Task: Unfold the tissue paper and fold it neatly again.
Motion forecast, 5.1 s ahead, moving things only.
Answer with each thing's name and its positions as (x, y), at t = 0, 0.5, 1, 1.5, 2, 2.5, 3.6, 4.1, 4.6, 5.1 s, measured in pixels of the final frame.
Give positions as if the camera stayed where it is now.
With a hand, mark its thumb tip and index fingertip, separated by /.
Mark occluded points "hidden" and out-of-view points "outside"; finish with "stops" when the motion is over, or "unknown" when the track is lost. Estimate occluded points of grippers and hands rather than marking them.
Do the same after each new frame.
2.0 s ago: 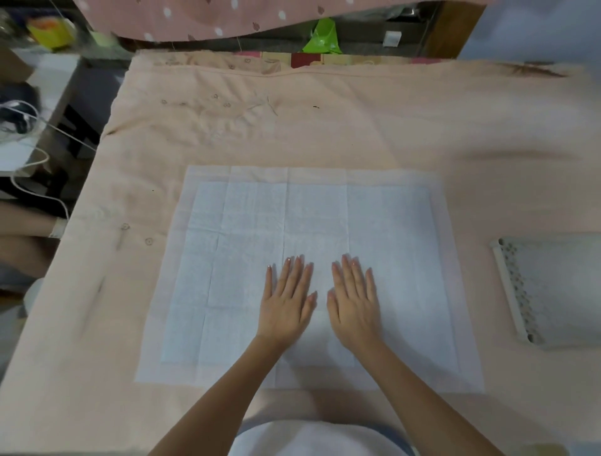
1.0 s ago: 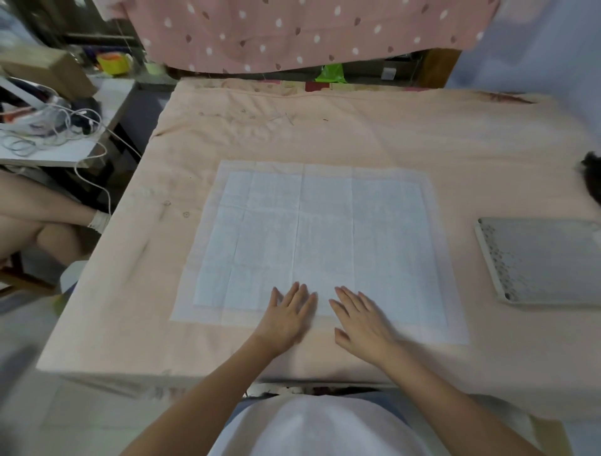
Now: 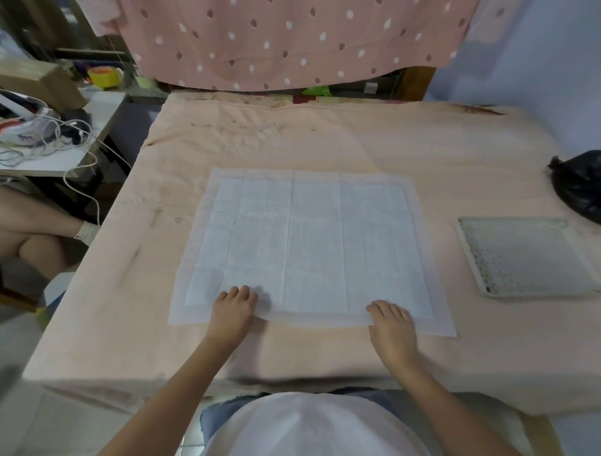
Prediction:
white and grey tissue sheet: (312, 244) (313, 237) (315, 224) (312, 221) stops
left hand: (227, 334)/(241, 318) (240, 280)/(245, 279) (242, 240)/(248, 237) (307, 252)/(300, 237) (306, 252)/(301, 239) (268, 238)/(261, 222) (277, 246)/(275, 233) (279, 245)/(275, 231) (279, 245)/(275, 231) (285, 223)/(276, 209)
right hand: (381, 342)/(371, 320) (383, 283)/(376, 281) (379, 246)/(375, 238) (317, 252)/(322, 230) (316, 252)/(324, 232) (330, 244)/(336, 227) (295, 245)/(299, 226) (351, 247)/(356, 229) (393, 251)/(399, 236) (379, 229)/(385, 210)

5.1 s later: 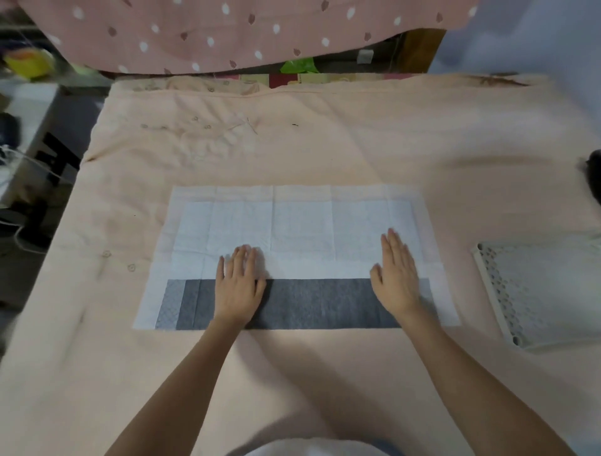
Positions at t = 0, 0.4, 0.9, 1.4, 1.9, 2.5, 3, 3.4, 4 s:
white and grey tissue sheet: (299, 256) (299, 256) (302, 254) (300, 259) (298, 282) (298, 281) stops
left hand: (263, 270)/(251, 247) (268, 210)/(267, 181) (272, 197)/(263, 179) (252, 196)/(250, 190) (242, 281)/(242, 269) (271, 265)/(270, 242) (288, 254)/(280, 230) stops
right hand: (380, 265)/(387, 239) (320, 210)/(318, 183) (323, 195)/(328, 184) (339, 211)/(340, 206) (338, 265)/(344, 265) (320, 269)/(322, 249) (291, 254)/(299, 230) (312, 253)/(317, 229) (396, 250)/(403, 230)

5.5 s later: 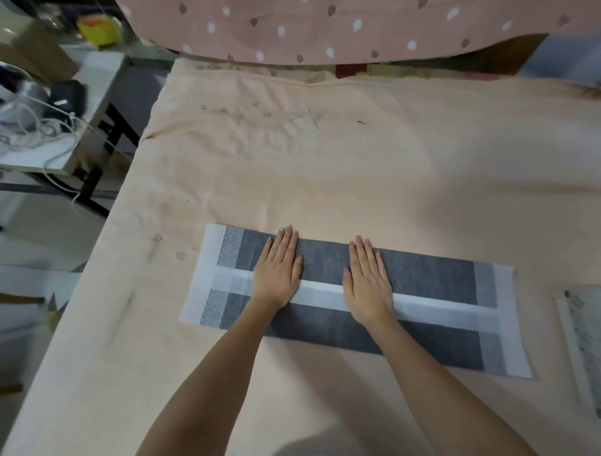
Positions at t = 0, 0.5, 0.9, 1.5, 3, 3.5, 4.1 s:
white and grey tissue sheet: (347, 298) (347, 298) (347, 298) (353, 301) (400, 304) stops
left hand: (298, 255)/(292, 231) (237, 240)/(227, 219) (224, 246)/(205, 225) (215, 260)/(203, 266) (334, 282)/(325, 251) (333, 283)/(323, 253) (327, 281)/(322, 256)
right hand: (348, 267)/(357, 242) (348, 268)/(356, 242) (344, 267)/(353, 240) (282, 279)/(285, 275) (365, 277)/(378, 295) (344, 277)/(354, 251) (337, 270)/(345, 244)

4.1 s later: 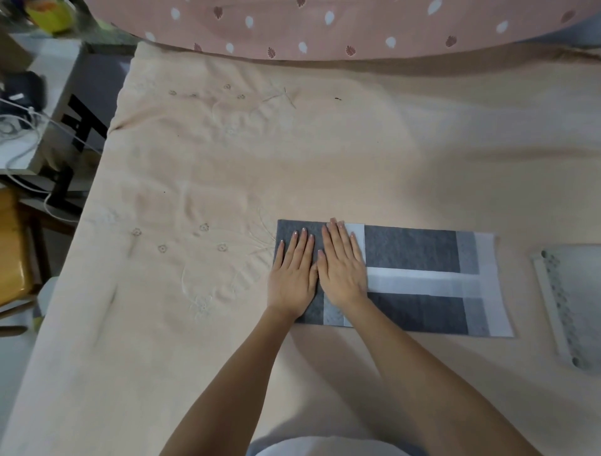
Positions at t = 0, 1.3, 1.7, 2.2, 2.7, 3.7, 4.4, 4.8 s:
white and grey tissue sheet: (387, 278) (387, 278) (387, 278) (387, 278) (374, 276) (369, 281) (345, 274) (344, 277)
left hand: (313, 261)/(307, 237) (288, 249)/(276, 225) (307, 279)/(297, 255) (306, 278)/(295, 254) (404, 287)/(405, 258) (428, 243)/(423, 246) (355, 262)/(337, 247) (378, 265)/(364, 233)
right hand: (322, 250)/(329, 223) (340, 250)/(353, 225) (320, 277)/(330, 250) (349, 280)/(356, 254) (475, 303)/(502, 310) (418, 283)/(427, 292) (383, 274)/(392, 245) (386, 281)/(391, 258)

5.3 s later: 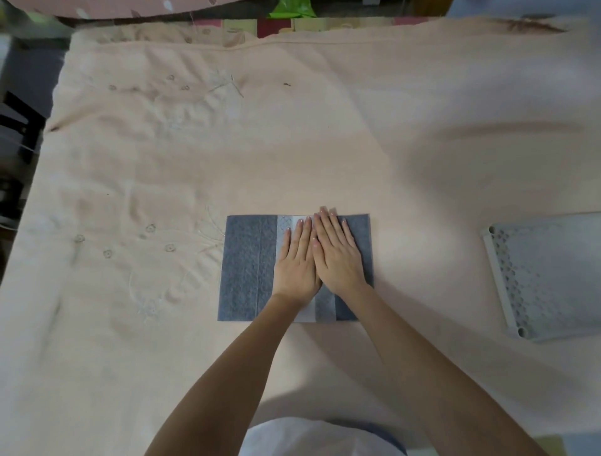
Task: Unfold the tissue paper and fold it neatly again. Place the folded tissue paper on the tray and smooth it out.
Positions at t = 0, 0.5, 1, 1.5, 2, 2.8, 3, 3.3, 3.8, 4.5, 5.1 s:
white and grey tissue sheet: (297, 267) (297, 267) (297, 267) (297, 267) (297, 267) (299, 266) (302, 257) (299, 258) (302, 248) (302, 294) (388, 326)
left hand: (320, 256)/(312, 225) (321, 253)/(309, 227) (320, 282)/(309, 256) (311, 281)/(308, 249) (208, 288)/(234, 263) (226, 266)/(233, 257) (216, 254)/(233, 247) (233, 270)/(238, 255) (229, 241)/(231, 242) (240, 292)/(239, 288) (321, 307)/(321, 293)
right hand: (317, 239)/(320, 213) (351, 237)/(359, 213) (333, 278)/(337, 254) (354, 280)/(356, 253) (395, 276)/(369, 265) (397, 304)/(364, 269) (387, 302)/(360, 265) (355, 271)/(347, 259) (365, 236)/(358, 225) (361, 290)/(358, 287) (464, 353)/(463, 336)

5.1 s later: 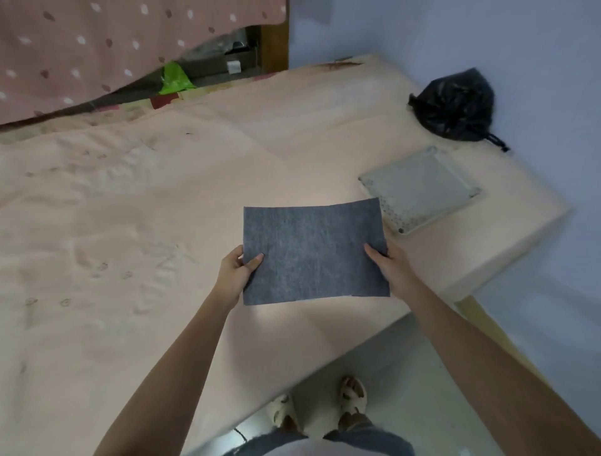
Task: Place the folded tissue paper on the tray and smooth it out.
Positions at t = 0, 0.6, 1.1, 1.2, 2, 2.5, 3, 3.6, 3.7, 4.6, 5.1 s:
white and grey tissue sheet: (315, 252) (447, 242) (483, 226) (478, 218) (430, 186) (423, 186) (423, 187) (416, 193) stops
left hand: (263, 254)/(261, 248) (396, 233)/(389, 226) (434, 217)/(424, 209) (429, 210)/(420, 204) (396, 193)/(389, 193) (395, 196)/(381, 196) (396, 201)/(381, 196) (414, 191)/(395, 180) (412, 191)/(393, 181) (390, 193)/(372, 182) (412, 187)/(394, 175)
right hand: (362, 242)/(361, 237) (502, 246)/(496, 242) (540, 226)/(528, 222) (533, 217)/(523, 214) (465, 170)/(458, 172) (447, 168)/(442, 169) (446, 175)/(454, 163) (418, 186)/(409, 170) (420, 184)/(410, 169) (426, 174)/(423, 159) (415, 187)/(408, 171)

